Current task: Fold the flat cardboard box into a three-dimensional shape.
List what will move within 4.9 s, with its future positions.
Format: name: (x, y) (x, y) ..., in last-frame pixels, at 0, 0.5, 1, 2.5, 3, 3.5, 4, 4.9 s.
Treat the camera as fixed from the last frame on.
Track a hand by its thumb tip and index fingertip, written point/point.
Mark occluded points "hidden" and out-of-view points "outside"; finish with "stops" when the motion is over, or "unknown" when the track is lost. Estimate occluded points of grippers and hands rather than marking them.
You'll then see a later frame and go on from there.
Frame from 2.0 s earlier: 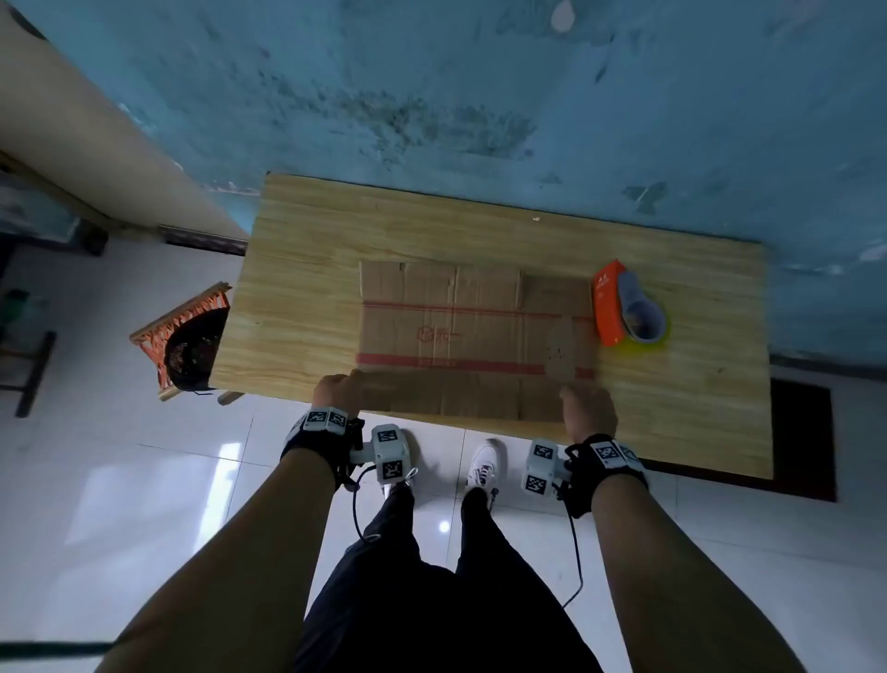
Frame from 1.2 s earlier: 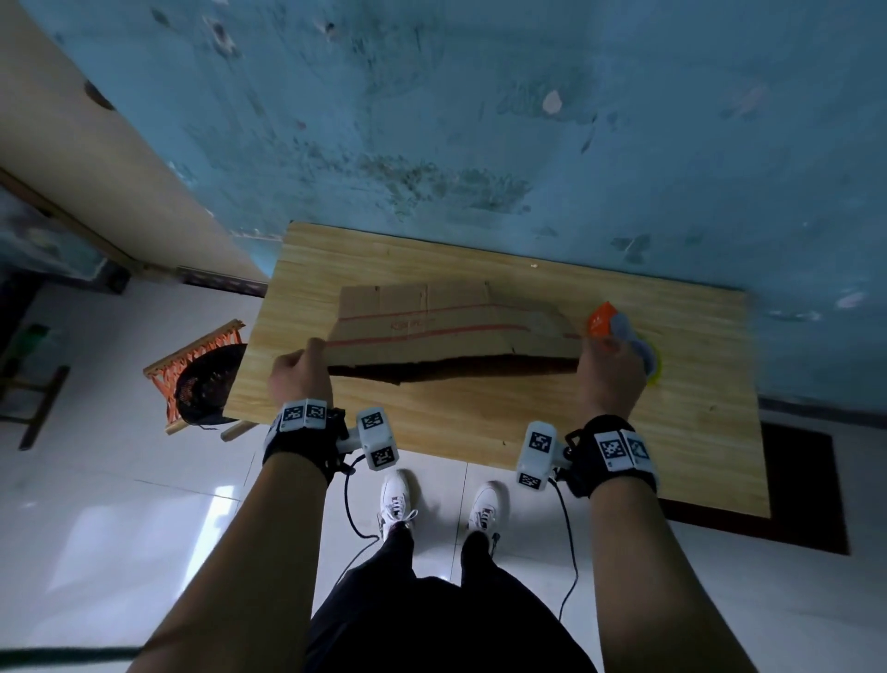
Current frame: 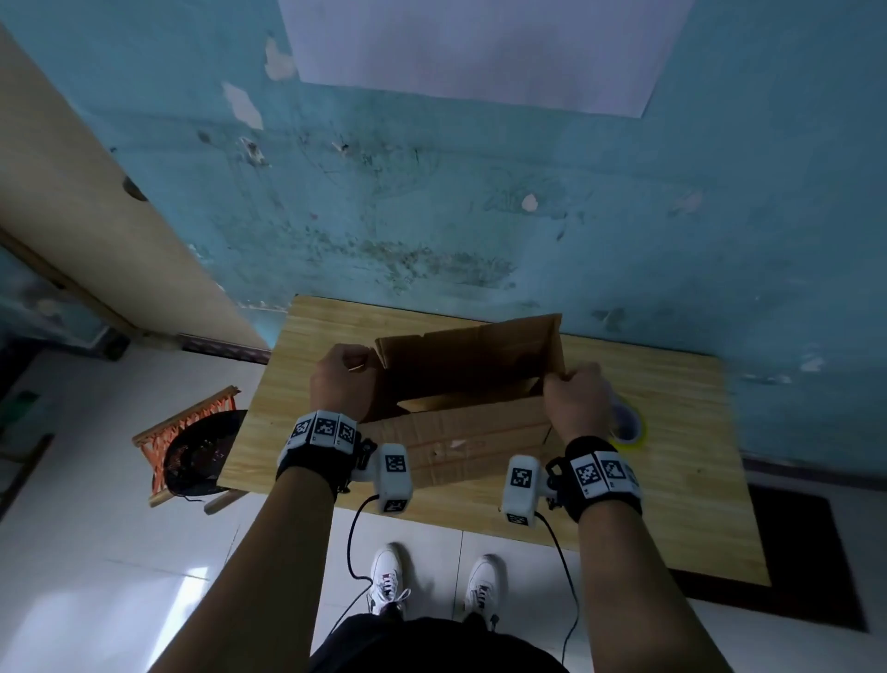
brown cardboard box: (464, 398) (454, 401) (454, 422) (455, 417) (455, 417) (459, 409) (454, 388) (455, 394)
orange tape gun: (622, 418) (622, 418) (622, 418) (622, 418) (622, 418) (622, 418) (622, 418) (600, 393)
left hand: (374, 361)/(368, 350) (354, 364)/(353, 355) (368, 404)/(373, 383) (436, 429)/(400, 406) (401, 430)/(363, 368) (414, 419)/(379, 332) (406, 391)/(393, 324) (386, 394)/(401, 349)
right hand: (555, 378)/(564, 385) (552, 413)/(545, 400) (535, 429)/(530, 402) (498, 410)/(515, 407) (507, 416)/(544, 408) (509, 408)/(548, 338) (513, 386)/(534, 332) (588, 421)/(611, 411)

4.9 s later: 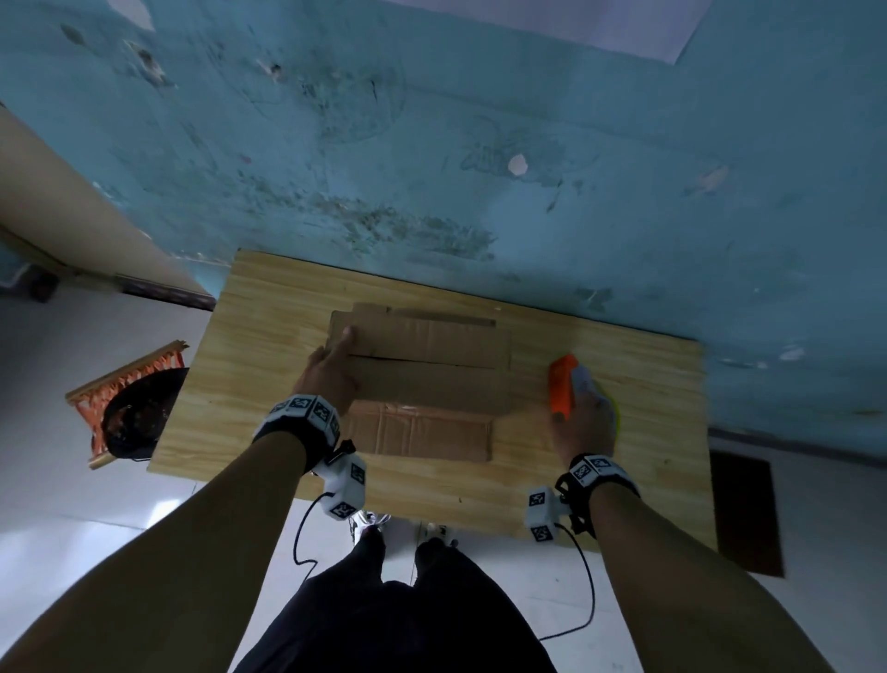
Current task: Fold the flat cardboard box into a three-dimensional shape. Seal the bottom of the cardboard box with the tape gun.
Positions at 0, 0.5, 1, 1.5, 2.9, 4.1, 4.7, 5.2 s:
brown cardboard box: (419, 379) (423, 379) (420, 378) (391, 385) (382, 380) (384, 372) (400, 373) (389, 372)
orange tape gun: (577, 390) (576, 376) (496, 281) (342, 311) (368, 339) (346, 344) stops
left hand: (342, 376)/(358, 327) (337, 378)/(348, 329) (340, 372)/(353, 327) (341, 380)/(348, 336) (314, 330)/(329, 341) (310, 352)/(311, 356) (338, 376)/(345, 376) (331, 368)/(340, 356)
right hand: (560, 411)/(586, 401) (564, 402)/(579, 400) (517, 304)/(517, 318) (330, 305)/(371, 321) (357, 329)/(391, 340) (336, 334)/(371, 342) (331, 332)/(371, 339) (329, 331)/(370, 338)

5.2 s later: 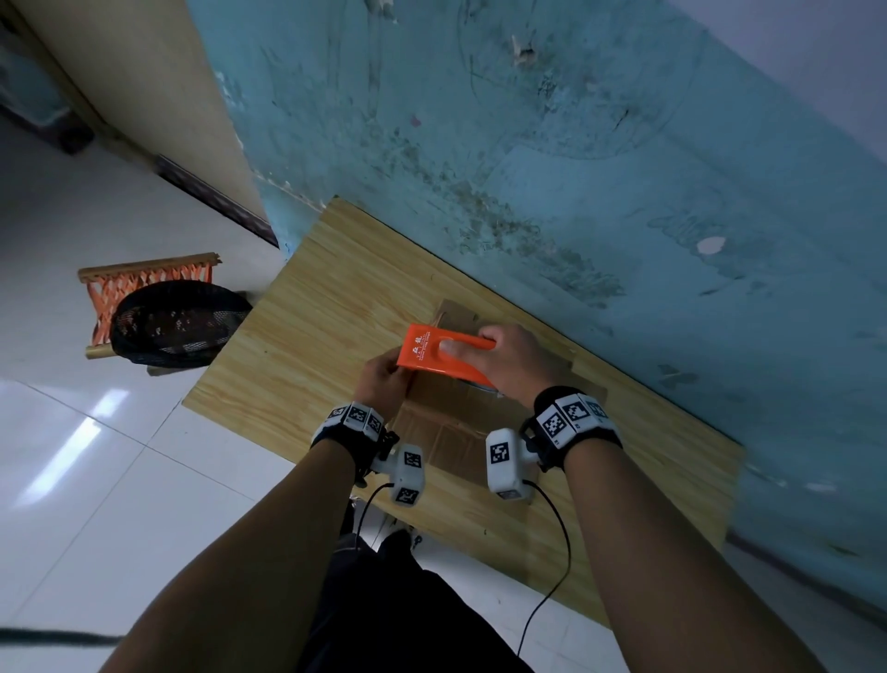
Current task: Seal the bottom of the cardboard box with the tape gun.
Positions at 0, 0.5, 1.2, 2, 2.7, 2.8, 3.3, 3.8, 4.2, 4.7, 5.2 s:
brown cardboard box: (485, 400) (492, 404) (505, 410) (524, 422) (522, 411) (521, 409) (530, 412) (537, 418) (542, 420) (547, 421) (557, 418)
orange tape gun: (449, 355) (448, 356) (461, 365) (476, 377) (487, 374) (491, 375) (506, 382) (533, 394) (577, 410) (615, 425) (596, 413)
left hand: (411, 365)/(423, 356) (418, 389)/(426, 377) (439, 383)/(425, 367) (460, 310)/(430, 330) (472, 325)/(460, 357) (477, 322)/(463, 356) (480, 320)/(471, 355) (479, 323)/(465, 360) (479, 324)/(469, 353) (482, 322)/(466, 356) (485, 329)/(453, 296)
right hand: (445, 340)/(473, 356) (442, 340)/(469, 357) (460, 352)/(483, 373) (473, 364)/(497, 386) (481, 357)/(507, 387) (482, 358)/(508, 390) (503, 366)/(527, 397) (533, 382)/(551, 403) (579, 401)/(591, 416) (616, 414)/(629, 431) (600, 399)/(606, 413)

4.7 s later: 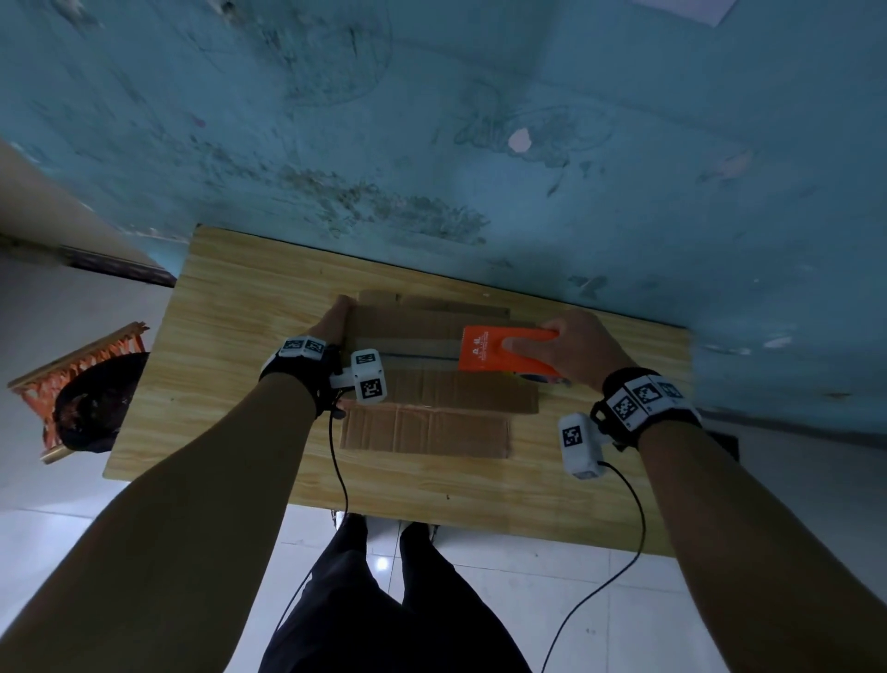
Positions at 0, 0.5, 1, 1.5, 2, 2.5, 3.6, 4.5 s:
brown cardboard box: (435, 372) (428, 361) (433, 361) (433, 361) (437, 360) stops
orange tape gun: (510, 352) (492, 349) (509, 344) (527, 347) (600, 375) (608, 377) (610, 389) (619, 392)
left hand: (358, 298)/(360, 336) (358, 303)/(318, 282) (478, 386)/(451, 297) (477, 388)/(444, 297) (478, 389)/(448, 295) (510, 392)/(465, 294) (487, 414)/(508, 314) (489, 415)/(509, 312)
right hand: (504, 341)/(529, 353) (482, 332)/(505, 343) (498, 327)/(522, 354) (514, 332)/(533, 352) (589, 361)/(605, 385) (596, 361)/(605, 377) (600, 376)/(608, 396) (606, 379)/(614, 388)

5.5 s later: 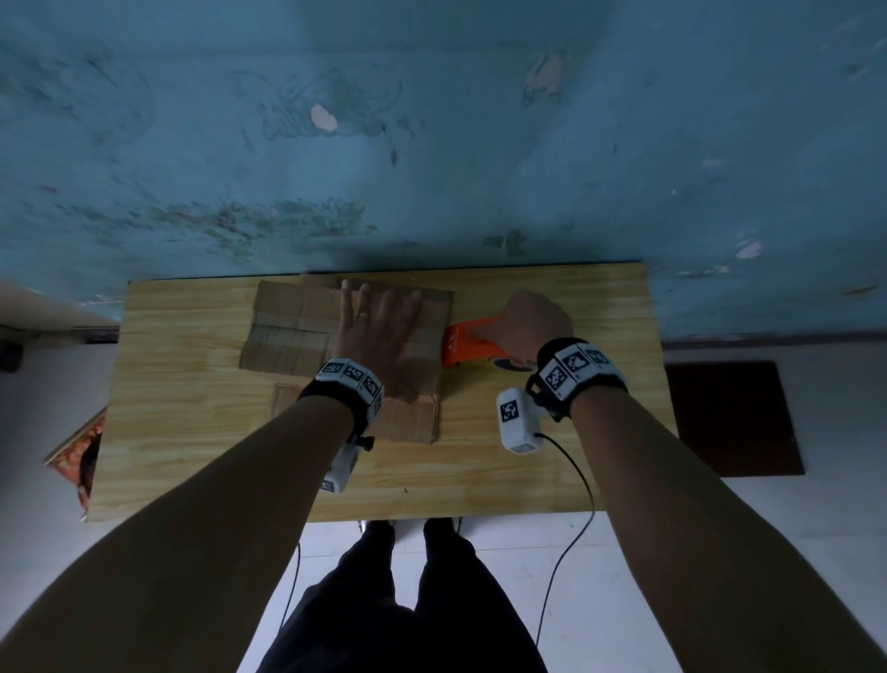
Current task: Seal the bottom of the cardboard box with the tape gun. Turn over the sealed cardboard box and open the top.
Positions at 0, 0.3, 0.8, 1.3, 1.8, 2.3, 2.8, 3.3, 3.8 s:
brown cardboard box: (349, 352) (348, 355) (341, 357) (338, 357) (332, 356) (301, 350) (296, 338) (332, 348) (342, 336)
orange tape gun: (484, 343) (481, 340) (489, 324) (505, 343) (516, 365) stops
left hand: (425, 400)/(414, 290) (425, 398)/(410, 289) (421, 398)/(401, 292) (341, 334)/(280, 282) (229, 314)/(236, 328) (179, 344)/(198, 367) (134, 364)/(197, 372) (234, 405)/(233, 371) (278, 379)/(235, 363)
right hand: (468, 327)/(507, 344) (463, 325)/(505, 335) (487, 317)/(506, 330) (488, 344)/(527, 349) (427, 289)/(431, 304) (408, 304)/(434, 328) (426, 305)/(415, 343) (432, 354)/(437, 348) (408, 354)/(443, 343)

